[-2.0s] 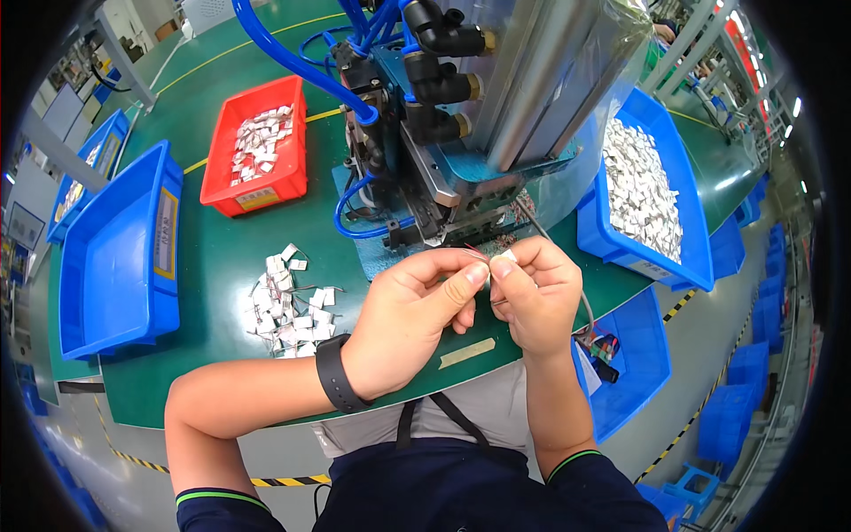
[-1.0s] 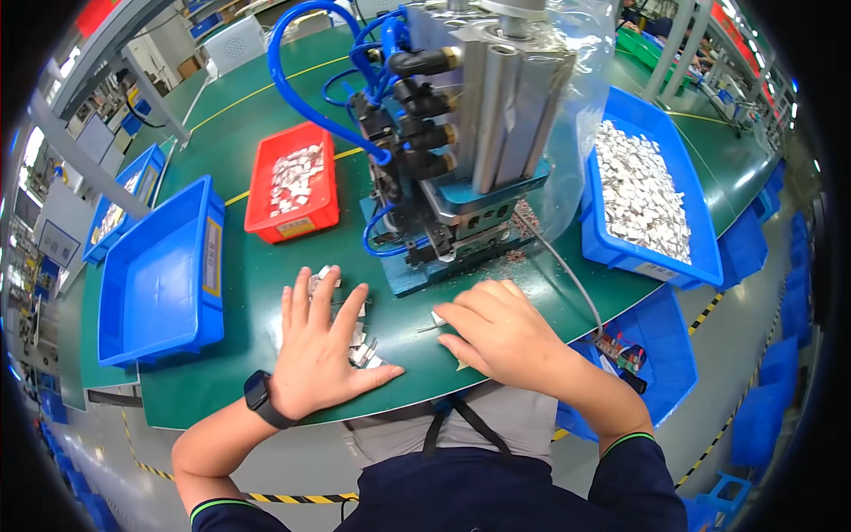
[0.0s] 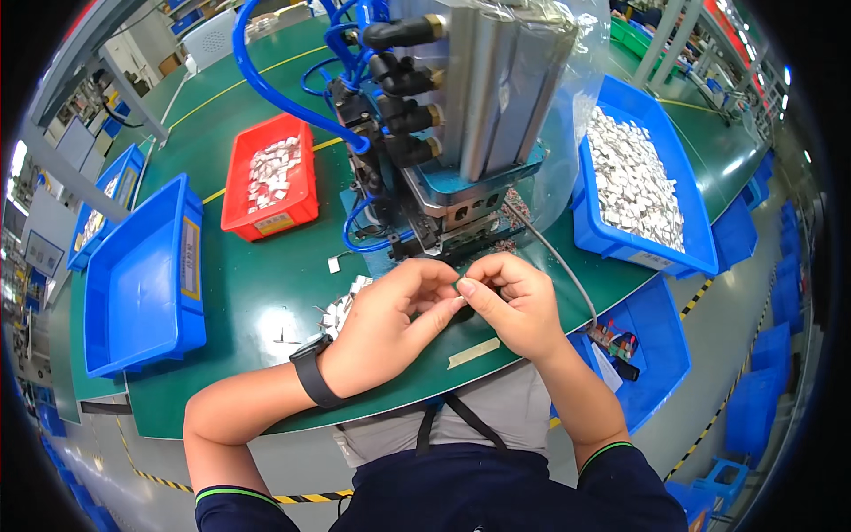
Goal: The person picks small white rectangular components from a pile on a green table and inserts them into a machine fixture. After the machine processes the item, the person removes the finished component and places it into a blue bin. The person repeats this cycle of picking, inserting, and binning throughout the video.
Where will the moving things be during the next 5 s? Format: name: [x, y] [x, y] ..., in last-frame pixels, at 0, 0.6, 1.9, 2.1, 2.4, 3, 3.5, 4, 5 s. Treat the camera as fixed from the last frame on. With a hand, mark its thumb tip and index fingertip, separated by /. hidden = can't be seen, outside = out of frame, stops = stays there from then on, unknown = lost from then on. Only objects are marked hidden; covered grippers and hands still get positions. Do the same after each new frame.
small white wired component: hidden [469, 281] [463, 248] [478, 263] [479, 266] [485, 307] hidden hidden hidden
small white wired component: [334, 265] [334, 265] [334, 265] [354, 270] [381, 277] [443, 293] [458, 314] [488, 316] [471, 252]
left hand: [458, 305]/[452, 279] [454, 314]/[443, 300] [445, 368]/[456, 346] [343, 302]/[345, 287] [332, 288]/[340, 275] [430, 294]/[418, 277] [440, 301]/[444, 286] [449, 321]/[449, 319] unknown
right hand: [467, 287]/[465, 280] [483, 277]/[479, 284] [484, 239]/[484, 252] [493, 253]/[492, 261] [494, 253]/[490, 263] [469, 285]/[462, 279] [462, 297]/[454, 308] [496, 297]/[490, 312] [476, 241]/[481, 261]

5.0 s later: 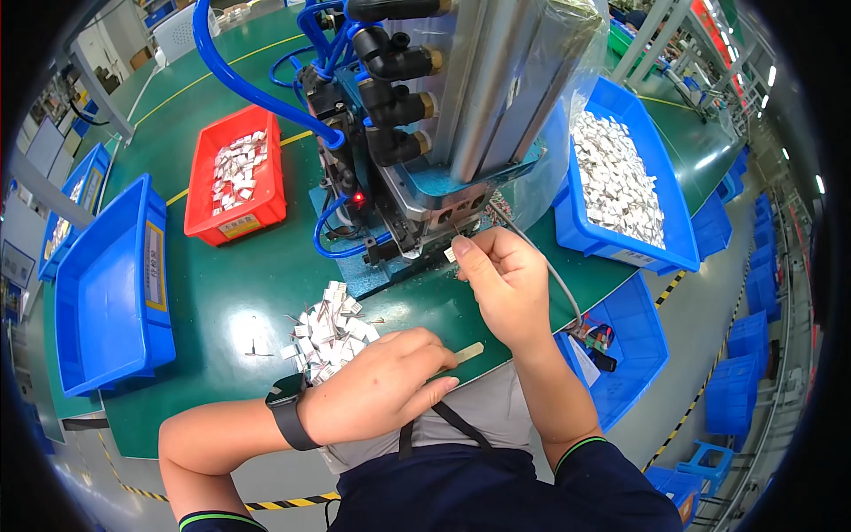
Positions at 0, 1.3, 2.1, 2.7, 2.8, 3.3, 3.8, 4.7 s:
small white wired component: [451, 254] [471, 280] hidden hidden hidden hidden hidden hidden
small white wired component: hidden hidden [401, 291] [427, 297] [428, 293] [449, 258] [450, 248] [445, 252]
right hand: [456, 242]/[460, 262] [467, 255]/[468, 260] [445, 287]/[437, 284] [436, 294]/[426, 295] [440, 290]/[428, 296] [460, 246]/[461, 260] [462, 237]/[465, 252] [455, 242]/[463, 252]

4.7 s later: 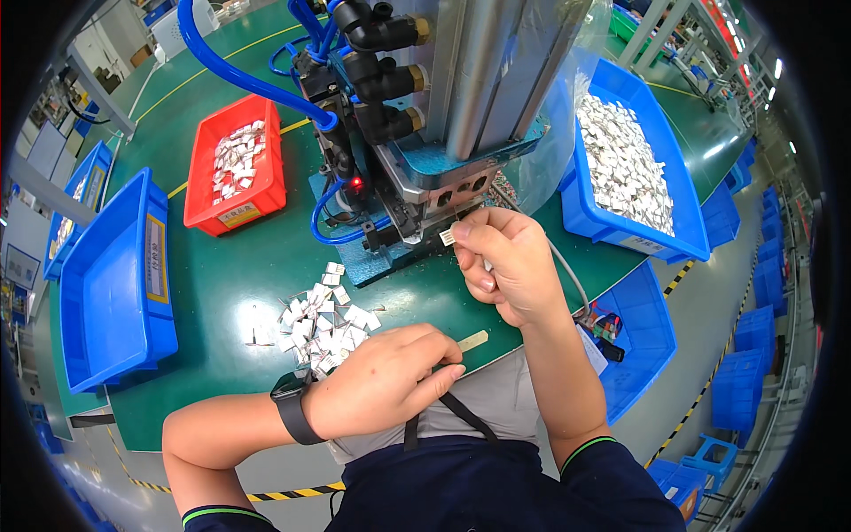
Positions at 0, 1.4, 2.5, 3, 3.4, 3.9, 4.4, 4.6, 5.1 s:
small white wired component: [447, 237] [473, 263] hidden hidden hidden hidden hidden hidden hidden
small white wired component: hidden hidden [427, 281] [415, 317] [453, 271] [449, 235] [450, 241] [442, 276] hidden
left hand: [456, 375]/[451, 361] [350, 296]/[350, 284] [412, 288]/[417, 275] [410, 289]/[419, 294] [421, 304]/[425, 278] [457, 370]/[459, 346] [453, 361]/[453, 341] [419, 297]/[424, 284] [414, 289]/[417, 282]
right hand: [457, 227]/[466, 237] [469, 237]/[467, 239] [438, 274]/[430, 280] [423, 307]/[424, 307] [468, 265]/[465, 275] [461, 224]/[466, 241] [461, 231]/[465, 244] [453, 273]/[455, 279] [426, 300]/[431, 306]

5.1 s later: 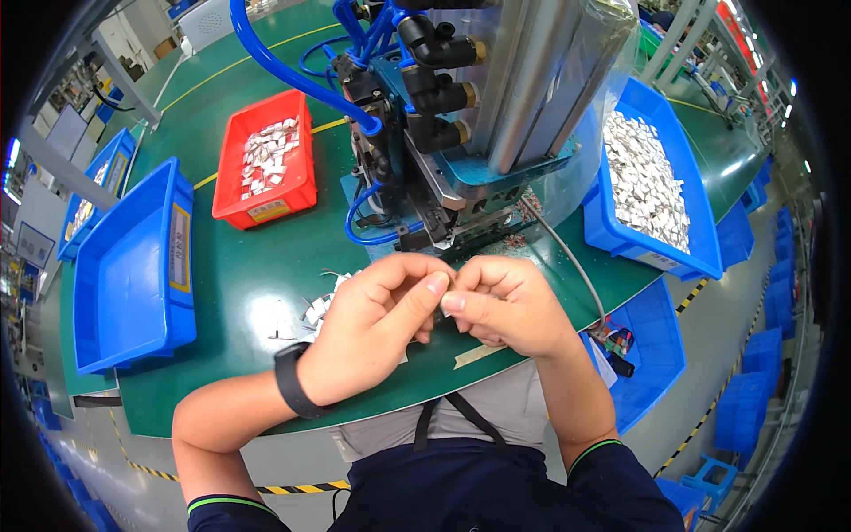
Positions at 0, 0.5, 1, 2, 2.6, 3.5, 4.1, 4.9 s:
small white wired component: hidden hidden [442, 299] [462, 338] [482, 244] [484, 251] [482, 266] hidden
left hand: [443, 292]/[445, 286] [399, 328]/[399, 309] [430, 284]/[431, 275] [435, 318]/[437, 307] [452, 370]/[459, 354] [452, 369]/[458, 354] [446, 371]/[456, 358] [356, 283]/[345, 279]
right hand: [453, 303]/[457, 310] [463, 287]/[462, 285] [464, 273]/[444, 289] [468, 328]/[469, 330] [497, 236]/[488, 250] [491, 235]/[486, 244] [490, 246]/[479, 246] [481, 265]/[487, 264]

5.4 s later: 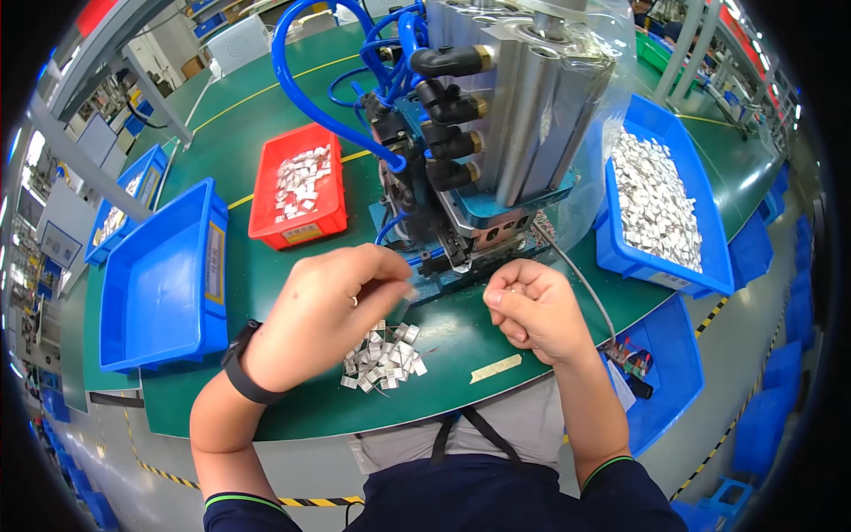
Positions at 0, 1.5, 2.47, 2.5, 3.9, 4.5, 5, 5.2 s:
left hand: [403, 293]/[396, 278] [481, 391]/[485, 372] [478, 383]/[481, 370] [478, 381]/[481, 369] outside outside outside outside
right hand: [488, 293]/[490, 292] [519, 272]/[524, 287] [515, 263]/[521, 278] [514, 267]/[521, 282] [497, 304]/[502, 317] [505, 298]/[511, 310] [517, 281]/[520, 295] [515, 281]/[517, 295]

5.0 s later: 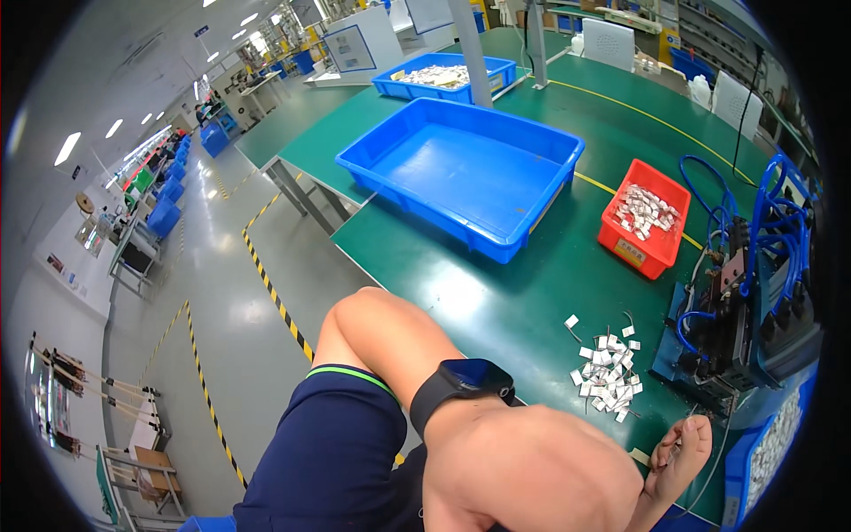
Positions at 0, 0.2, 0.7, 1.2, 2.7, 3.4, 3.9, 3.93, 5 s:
small white wired component: hidden hidden hidden hidden [666, 405] [704, 398] [706, 391] [706, 391] [663, 417]
left hand: outside outside [604, 369]/[617, 360] [622, 387]/[622, 375] [664, 403]/[668, 391] [622, 448]/[651, 441] [620, 448]/[644, 444] [620, 448]/[644, 444] [670, 402]/[671, 403]
right hand: [695, 419]/[686, 428] [695, 417]/[685, 427] [675, 415]/[671, 417] [671, 414]/[665, 415] [676, 409]/[664, 406] [713, 402]/[702, 410] [716, 396]/[703, 403] [716, 396]/[703, 403] [675, 415]/[667, 420]

